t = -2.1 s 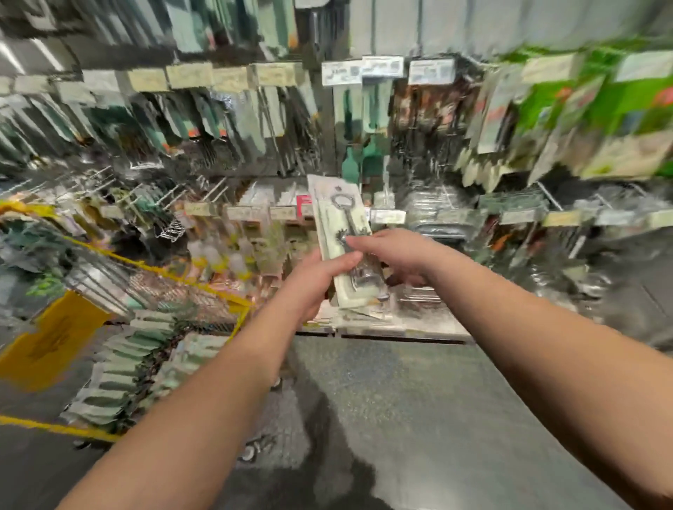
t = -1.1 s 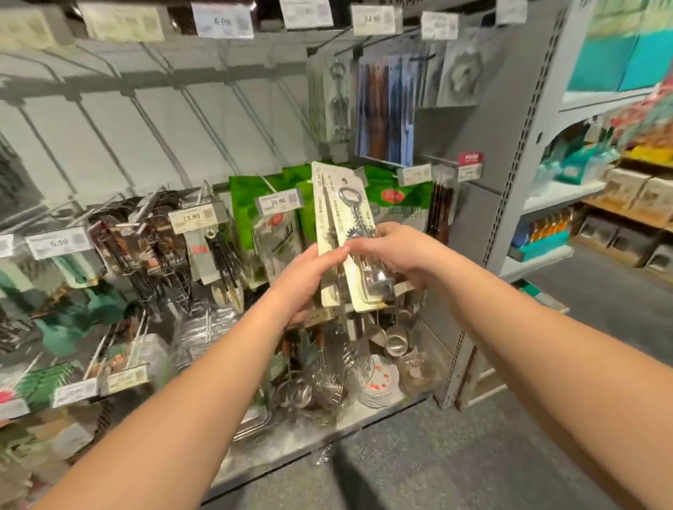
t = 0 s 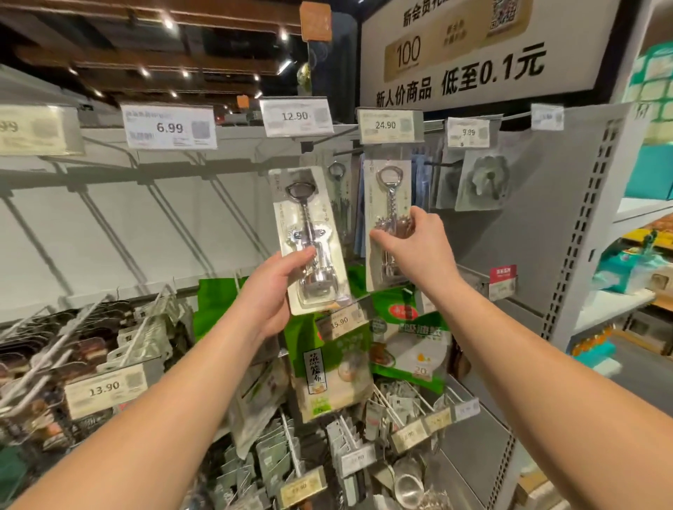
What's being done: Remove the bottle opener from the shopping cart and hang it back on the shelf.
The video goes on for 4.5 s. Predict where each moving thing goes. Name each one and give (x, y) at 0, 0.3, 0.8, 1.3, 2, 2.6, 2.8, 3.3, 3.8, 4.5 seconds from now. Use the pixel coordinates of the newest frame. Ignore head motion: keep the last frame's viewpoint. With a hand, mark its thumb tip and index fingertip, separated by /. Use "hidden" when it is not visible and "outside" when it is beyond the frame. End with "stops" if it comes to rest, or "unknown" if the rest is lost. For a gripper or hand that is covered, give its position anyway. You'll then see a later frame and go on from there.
packaged silver wing corkscrew: (389, 223) (389, 208) (374, 207) (351, 201) (347, 199) (357, 201) hidden hidden hidden hidden
packaged silver wing corkscrew: (310, 240) (319, 229) (312, 229) (305, 230) (306, 234) (325, 231) (350, 226) (381, 220) (394, 216) (371, 204)
left hand: (316, 254)/(322, 247) (323, 244)/(327, 236) (313, 241)/(320, 238) (306, 242)/(312, 239) (310, 248)/(317, 244) (333, 250)/(331, 245) (354, 252)/(355, 243) (354, 232)/(365, 236) (364, 225)/(374, 232) (347, 218)/(355, 219)
right hand: (374, 231)/(395, 219) (372, 216)/(401, 198) (358, 215)/(386, 196) (338, 213)/(371, 191) (336, 211)/(367, 192) (349, 263)/(362, 237) (345, 272)/(363, 240) (369, 259)/(390, 228) (382, 255)/(405, 223) (355, 244)/(376, 214)

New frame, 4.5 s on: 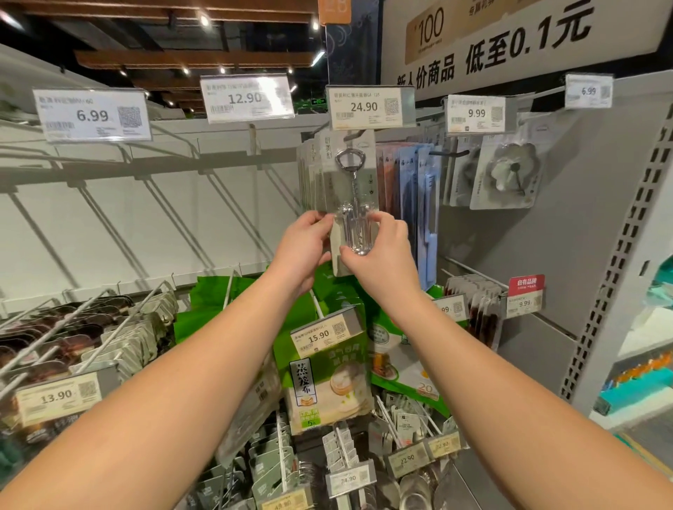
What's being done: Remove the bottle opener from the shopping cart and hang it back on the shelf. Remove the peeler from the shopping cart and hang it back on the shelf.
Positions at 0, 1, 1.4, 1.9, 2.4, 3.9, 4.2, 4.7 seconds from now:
left hand: (332, 218)/(341, 219) (222, 271)/(229, 265) outside unknown
right hand: (341, 247)/(368, 213) (311, 254)/(329, 222) outside unknown

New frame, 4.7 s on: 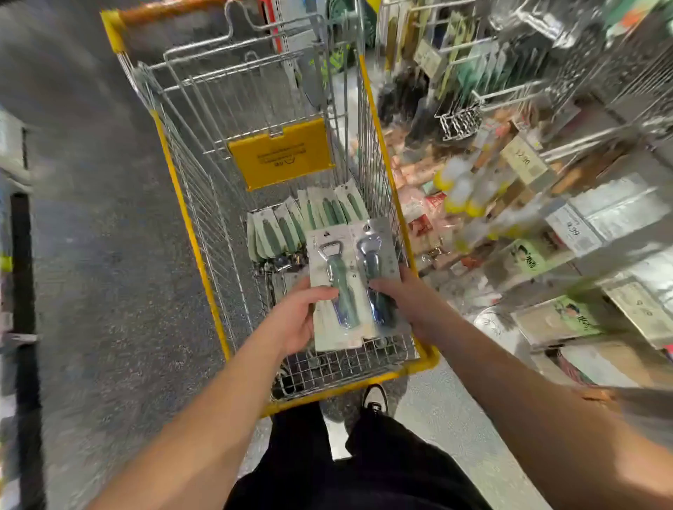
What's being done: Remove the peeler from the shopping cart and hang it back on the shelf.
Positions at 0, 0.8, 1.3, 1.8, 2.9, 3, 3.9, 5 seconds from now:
packaged green bottle opener: (376, 279) outside hidden hidden hidden hidden hidden hidden
packaged green bottle opener: (336, 286) outside hidden hidden hidden hidden hidden hidden
left hand: (338, 300)/(339, 279) outside unknown
right hand: (362, 284)/(372, 273) outside unknown

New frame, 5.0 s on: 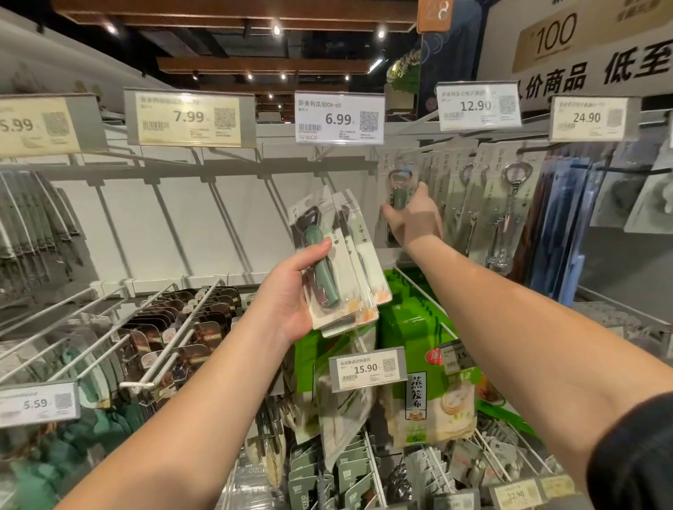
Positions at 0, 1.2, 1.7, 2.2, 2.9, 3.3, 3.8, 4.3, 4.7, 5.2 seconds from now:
packaged green bottle opener: (366, 248) (409, 275) (450, 227) (461, 212) (409, 204) (402, 201) (402, 202) (410, 204) stops
packaged green bottle opener: (320, 260) (354, 287) (346, 260) (351, 258) (338, 258) (331, 258) (336, 258) (350, 268) (372, 274) (388, 268)
packaged green bottle opener: (352, 269) (387, 305) (380, 272) (385, 270) (369, 265) (363, 263) (369, 265) (378, 273) (366, 275) (353, 278)
left hand: (338, 248)/(345, 244) (371, 286)/(376, 275) (364, 258)/(364, 251) (366, 257)/(370, 250) (352, 254)/(356, 244) (346, 252)/(349, 245) (350, 254)/(352, 247) (371, 262)/(369, 257) (388, 264)/(383, 259) (374, 270)/(380, 259)
right hand: (388, 204)/(416, 190) (414, 269)/(405, 280) (461, 236)/(440, 236) (470, 220)/(448, 218) (416, 210)/(412, 211) (411, 210)/(400, 210) (409, 217)/(412, 215) (373, 273)/(392, 260) (361, 299)/(382, 285) (376, 288)/(390, 262)

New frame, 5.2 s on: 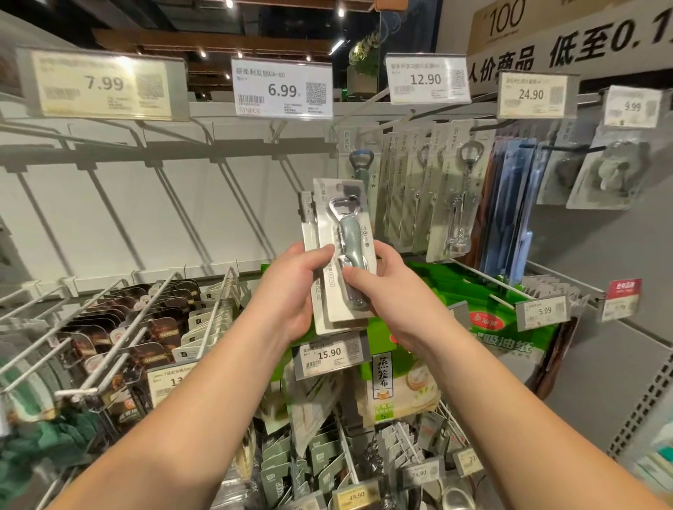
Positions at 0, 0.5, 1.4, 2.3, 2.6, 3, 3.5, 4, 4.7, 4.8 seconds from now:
packaged green bottle opener: (348, 250) (371, 238) (420, 178) (370, 177) (369, 177) (374, 165) (374, 165) (374, 165) hidden hidden
packaged green bottle opener: (313, 263) (329, 261) (326, 245) (310, 244) (313, 243) (321, 241) (370, 211) (410, 191) (371, 183) (370, 182)
left hand: (334, 254)/(340, 242) (349, 255)/(347, 239) (333, 241)/(337, 219) (319, 240)/(319, 221) (322, 239)/(322, 221) (329, 238)/(331, 221) (378, 214)/(371, 197) (393, 184)/(413, 180) (339, 207)/(354, 189) (339, 205)/(351, 189)
right hand: (336, 271)/(350, 244) (350, 266)/(374, 237) (386, 219)/(415, 180) (355, 204)/(391, 187) (352, 202)/(386, 187) (348, 209)/(392, 185) (376, 255)/(400, 218) (395, 229)/(413, 192) (361, 215)/(390, 186) (360, 213)/(386, 186)

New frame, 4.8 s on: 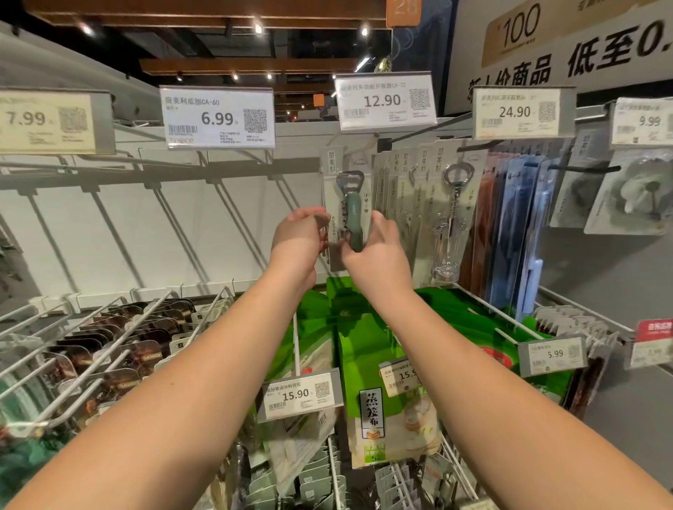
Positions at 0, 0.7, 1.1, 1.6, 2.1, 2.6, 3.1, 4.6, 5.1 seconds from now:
left hand: (319, 230)/(330, 214) (288, 240)/(289, 233) outside unknown
right hand: (342, 239)/(373, 209) (340, 252)/(376, 219) outside unknown

